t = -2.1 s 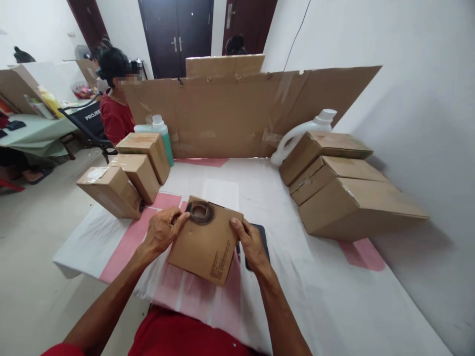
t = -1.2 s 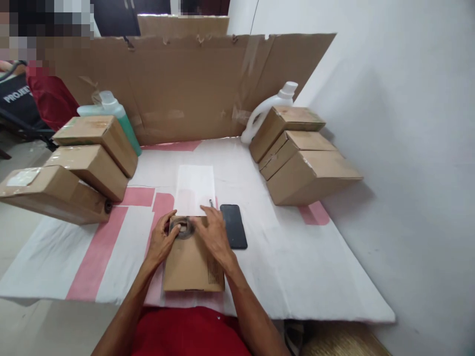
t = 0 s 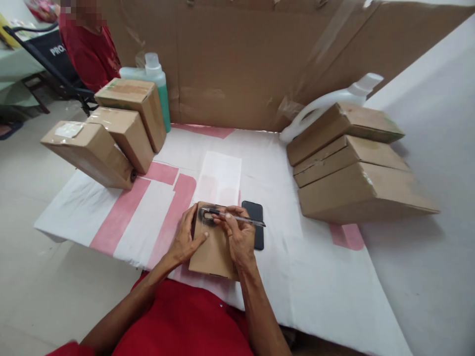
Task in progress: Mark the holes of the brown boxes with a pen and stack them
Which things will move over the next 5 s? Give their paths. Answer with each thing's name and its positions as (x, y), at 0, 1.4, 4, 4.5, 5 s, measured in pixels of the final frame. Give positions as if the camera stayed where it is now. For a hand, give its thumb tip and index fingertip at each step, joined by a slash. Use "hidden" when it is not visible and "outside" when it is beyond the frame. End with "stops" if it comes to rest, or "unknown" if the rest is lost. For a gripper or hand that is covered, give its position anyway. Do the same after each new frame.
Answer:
brown box with printed text and circled hole: (214, 245) (221, 240) hidden (221, 239) (221, 240)
black and clear pen: (236, 218) (280, 233) stops
black smartphone: (254, 223) (251, 219) (234, 238) (257, 215) (255, 219)
right hand: (226, 213)/(227, 211) (255, 227)/(261, 227) (259, 229)/(227, 225) (263, 209)/(259, 219) (250, 246)/(242, 235)

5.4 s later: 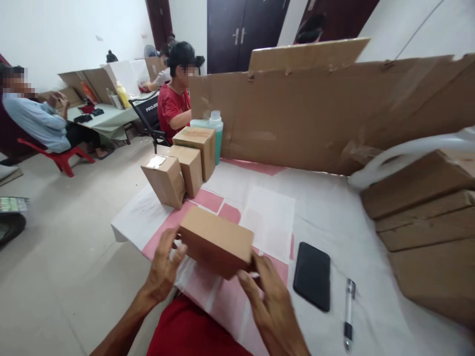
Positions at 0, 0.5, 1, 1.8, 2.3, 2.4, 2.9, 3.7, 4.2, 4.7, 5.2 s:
brown box with printed text and circled hole: (215, 243) (157, 198) stops
large brown box with blackened corner hole: (438, 282) (438, 282) (438, 282) (271, 222) (263, 242) (261, 254) (262, 311) (242, 305) (251, 303) (268, 320) (273, 323)
black and clear pen: (349, 313) (349, 313) (349, 313) (349, 313) (349, 313) (349, 313) (349, 313) (349, 313) (354, 305) (391, 301) (381, 279)
left hand: (179, 242)/(183, 225) (133, 198)/(133, 193) (390, 290)/(363, 241) (292, 291)/(307, 239) (247, 217)/(254, 203) (243, 225)/(249, 215) (250, 244)/(266, 251) (272, 248)/(270, 242) (266, 241)/(268, 239) (269, 286)/(258, 234) (271, 287)/(262, 235)
right hand: (240, 272)/(241, 243) (176, 224)/(178, 211) outside unknown

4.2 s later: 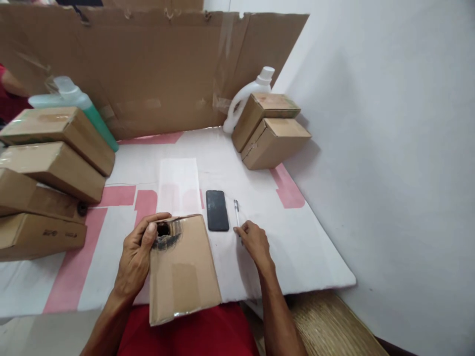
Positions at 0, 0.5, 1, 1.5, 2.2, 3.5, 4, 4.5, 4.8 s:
large brown box with blackened corner hole: (183, 269) (194, 272) (195, 271) (187, 268) (187, 269) hidden hidden hidden (185, 268)
black and clear pen: (238, 219) (224, 230) (225, 217) (240, 211) (238, 218) stops
black smartphone: (217, 211) (217, 211) (217, 211) (217, 211) (216, 207) (160, 296) (166, 297) (220, 267) (232, 208)
left hand: (156, 224)/(166, 217) (168, 264)/(155, 218) (170, 263)/(159, 217) (166, 259)/(155, 218) (165, 257)/(153, 218) unknown
right hand: (239, 228)/(243, 234) (190, 232)/(185, 227) (190, 228)/(187, 231) (233, 205)/(238, 212) (208, 220)/(223, 213) (175, 269)/(130, 310) (186, 271)/(136, 304) (249, 251)/(199, 255) (243, 201)/(229, 201)

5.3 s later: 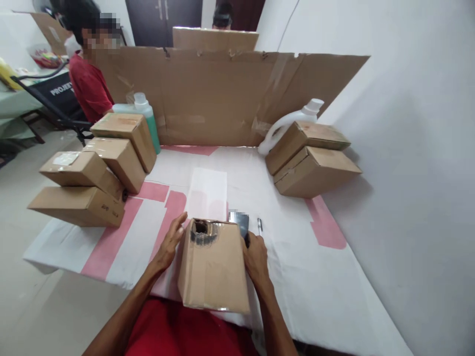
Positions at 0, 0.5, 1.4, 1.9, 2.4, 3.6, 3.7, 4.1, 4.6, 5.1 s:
large brown box with blackened corner hole: (213, 267) (201, 253) (81, 237) stops
small taped brown box with corner hole: (315, 172) (315, 172) (315, 172) (315, 172) (297, 176) (186, 209) (190, 211) (187, 205) (209, 232) (210, 275)
left hand: (183, 227)/(186, 214) (151, 253)/(159, 236) unknown
right hand: (241, 233)/(241, 236) (207, 275)/(208, 261) (151, 250)/(136, 275) (353, 207)/(342, 204) (312, 192)/(310, 185) (201, 232)/(203, 217) (208, 230)/(207, 219) (231, 200)/(224, 192) (246, 220)/(228, 209) (226, 237)/(224, 234)

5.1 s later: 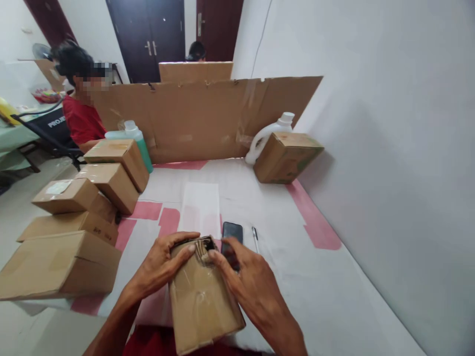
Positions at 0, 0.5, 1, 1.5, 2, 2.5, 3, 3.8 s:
small taped brown box with corner hole: (203, 295) (206, 303) (209, 292) (213, 291) (214, 290) (208, 291) (198, 290) (189, 260)
black and clear pen: (256, 240) (256, 240) (257, 241) (283, 234) (250, 233) (270, 237) (261, 241) (261, 241)
left hand: (196, 248)/(200, 238) (211, 251)/(210, 246) (195, 261)/(188, 232) (200, 258)/(196, 235) (199, 258)/(195, 235) (196, 256)/(192, 235) (185, 252)/(181, 236) (174, 236)/(172, 221)
right hand: (213, 251)/(214, 249) (223, 254)/(212, 235) (253, 252)/(258, 252) (265, 241)/(261, 245) (234, 246)/(232, 250) (267, 249)/(268, 254) (226, 249)/(242, 248) (221, 249)/(225, 245)

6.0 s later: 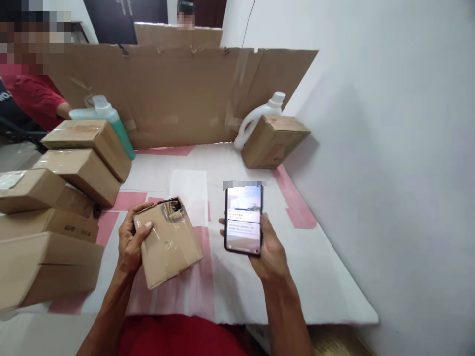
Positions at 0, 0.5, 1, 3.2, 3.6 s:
small taped brown box with corner hole: (168, 242) (166, 236) (178, 235) (102, 215) (102, 215)
brown box with green print: (274, 141) (274, 141) (274, 141) (190, 179) (171, 213)
left hand: (151, 221)/(150, 207) (138, 214)/(146, 199) (143, 241)/(154, 234) (179, 208)/(161, 191) (153, 247)/(139, 228)
right hand: (259, 211)/(234, 210) (239, 217)/(239, 221) (190, 264)/(191, 241) (214, 198)/(211, 189) (205, 231)/(199, 215)

